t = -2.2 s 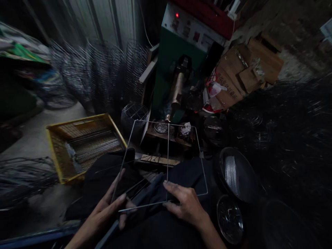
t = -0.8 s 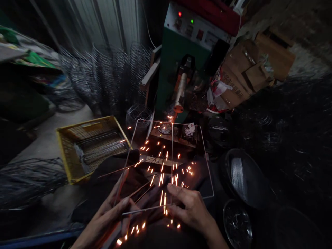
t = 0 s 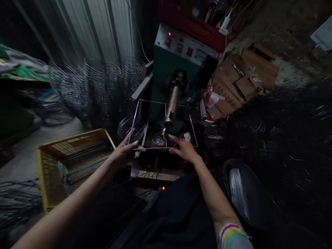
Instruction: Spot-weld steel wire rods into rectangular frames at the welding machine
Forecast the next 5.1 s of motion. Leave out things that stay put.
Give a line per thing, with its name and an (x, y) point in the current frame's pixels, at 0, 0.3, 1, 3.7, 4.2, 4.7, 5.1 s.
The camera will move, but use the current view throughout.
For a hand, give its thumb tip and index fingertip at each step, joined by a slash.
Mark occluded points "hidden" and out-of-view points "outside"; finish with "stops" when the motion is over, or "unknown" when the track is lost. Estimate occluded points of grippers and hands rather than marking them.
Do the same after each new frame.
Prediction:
rectangular wire frame: (163, 126) (162, 121) (161, 120) (157, 156) (154, 152) (145, 155) (156, 153)
straight steel rod: (166, 126) (164, 121) (163, 120) hidden hidden hidden hidden
left hand: (139, 144)/(135, 131) (139, 137)/(135, 125) (139, 134)/(135, 123) (141, 172)/(146, 176) (138, 172)/(143, 174) (133, 169)/(140, 173) (140, 170)/(144, 175)
right hand: (170, 150)/(169, 135) (169, 143)/(166, 133) (168, 141)/(165, 133) unknown

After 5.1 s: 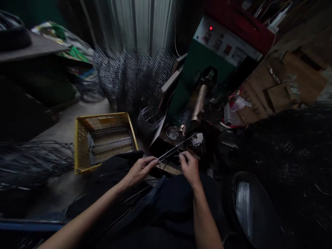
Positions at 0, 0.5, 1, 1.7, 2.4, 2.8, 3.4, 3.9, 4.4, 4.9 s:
rectangular wire frame: (175, 148) (178, 151) (178, 147) (181, 145) (183, 140) (179, 140) (175, 142) (182, 139) (183, 137) (191, 143)
short metal pin: (179, 151) (192, 152) (180, 149) (182, 147) (184, 142) (183, 139) (183, 139) hidden hidden hidden
left hand: (159, 161)/(160, 165) (162, 163)/(163, 167) (162, 163)/(164, 165) (163, 162)/(165, 163) (166, 156)/(167, 159) (166, 153)/(167, 157) (165, 152)/(167, 155) (170, 145)/(170, 149) (171, 142)/(170, 147) (178, 151)/(177, 157)
right hand: (182, 155)/(180, 159) (195, 151)/(193, 155) (183, 149)/(181, 154) (183, 147)/(183, 152) (186, 142)/(186, 147) (185, 140)/(185, 144) (184, 138)/(185, 143) (189, 137)/(190, 143) (190, 135)/(190, 142) (175, 163)/(175, 168)

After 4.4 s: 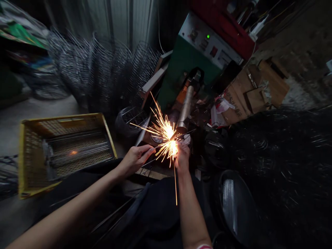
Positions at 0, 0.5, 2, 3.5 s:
rectangular wire frame: (170, 142) (178, 149) hidden hidden
left hand: (155, 150)/(154, 155) (164, 160)/(163, 166) (13, 184)/(17, 188) (111, 168)/(116, 169)
right hand: (177, 141)/(178, 147) (162, 172)/(161, 177) (133, 222)/(132, 224) (152, 182)/(162, 164)

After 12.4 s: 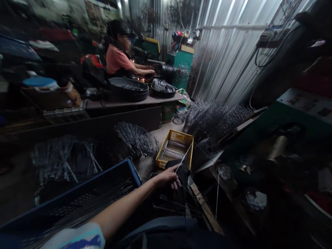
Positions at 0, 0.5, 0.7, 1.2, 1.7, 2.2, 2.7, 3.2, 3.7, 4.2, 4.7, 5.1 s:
rectangular wire frame: (200, 176) (208, 190) (209, 190) (211, 196) (216, 193) (208, 187) (210, 193) (209, 193) (213, 190) (225, 203) (225, 207) (225, 209)
straight steel rod: hidden hidden (272, 228) (236, 210) (294, 243) (277, 210) (250, 202) (228, 200) (242, 208) (219, 189) (232, 210) (228, 208)
left hand: (177, 179)/(181, 165) (177, 183)/(179, 170) (178, 188)/(179, 173) (181, 199)/(181, 177) (179, 200)/(181, 175) (178, 193)/(182, 172) (178, 196)/(182, 173) (175, 193)/(182, 172) (177, 193)/(184, 171) (190, 211)/(193, 186) (188, 214)/(189, 190) (190, 213)/(190, 190)

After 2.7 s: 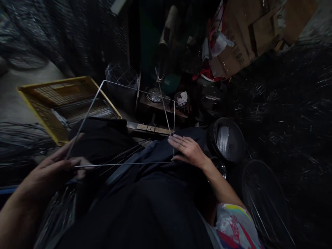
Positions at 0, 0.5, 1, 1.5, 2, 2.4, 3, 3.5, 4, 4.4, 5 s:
rectangular wire frame: (129, 128) (128, 128) (129, 124) (150, 123) (150, 126) (150, 128) (154, 128) (138, 130) (138, 137) (146, 144) (170, 130)
straight steel rod: (164, 107) (149, 120) (160, 117) (139, 117) (156, 124) (152, 125) (159, 125) (163, 128) (180, 107) (205, 110) (202, 119)
left hand: (87, 164)/(83, 136) (79, 166)/(80, 136) (84, 163)/(82, 132) (116, 159)/(112, 135) (115, 162)/(112, 142) (114, 161)/(111, 141) (120, 160)/(116, 140) (97, 158)/(96, 137) (88, 163)/(92, 140) (100, 163)/(100, 140) (128, 143)/(133, 129)
right hand: (172, 158)/(168, 141) (173, 154)/(162, 151) (169, 165)/(164, 147) (146, 166)/(141, 147) (152, 165)/(151, 141) (152, 165)/(148, 141) (153, 164)/(153, 141) (160, 168)/(159, 146) (175, 140)/(175, 128) (192, 122)/(197, 115) (199, 130)/(202, 124)

